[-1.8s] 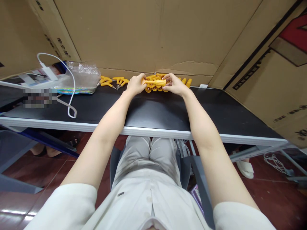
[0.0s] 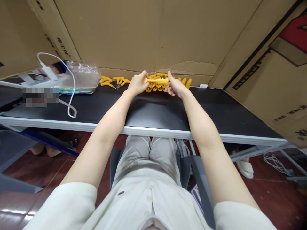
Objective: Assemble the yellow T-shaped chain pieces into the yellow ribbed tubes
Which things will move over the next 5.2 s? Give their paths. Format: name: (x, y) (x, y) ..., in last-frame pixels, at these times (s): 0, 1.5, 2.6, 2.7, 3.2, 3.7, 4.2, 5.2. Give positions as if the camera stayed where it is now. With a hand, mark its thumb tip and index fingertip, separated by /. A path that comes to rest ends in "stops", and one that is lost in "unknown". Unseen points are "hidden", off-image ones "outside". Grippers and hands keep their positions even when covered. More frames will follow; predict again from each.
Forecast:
right hand: (166, 68)/(161, 85) (168, 68)/(161, 87) (160, 73)/(158, 82) (160, 72)/(158, 82) (162, 68)/(159, 83) (163, 68)/(160, 84) (159, 77)/(161, 82) (162, 68)/(162, 81)

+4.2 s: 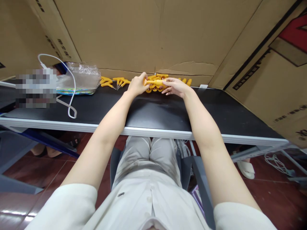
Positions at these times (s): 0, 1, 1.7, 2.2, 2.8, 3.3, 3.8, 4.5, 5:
yellow T-shaped chain piece: (149, 82) (149, 82) (149, 77) (168, 63) (156, 70) (153, 75) stops
yellow ribbed tube: (160, 83) (161, 82) (163, 78) (178, 69) (158, 77) (156, 78) stops
yellow T-shaped chain piece: (126, 81) (126, 81) (126, 81) (126, 81) (126, 81) (126, 81) (128, 83) (133, 85) (134, 88)
left hand: (147, 85)/(148, 78) (148, 86)/(149, 79) (148, 85)/(149, 70) (146, 85)/(147, 85) (146, 85)/(148, 86) (128, 88)/(124, 82) (126, 90)/(127, 87) (129, 77)/(131, 79) (131, 76)/(133, 81)
right hand: (159, 77)/(161, 83) (162, 69)/(162, 81) (169, 67)/(167, 76) (174, 63)/(174, 66) (157, 78)/(156, 74) (156, 78)/(157, 74) (186, 78)/(183, 73) (177, 85)/(173, 77) (177, 82)/(175, 79)

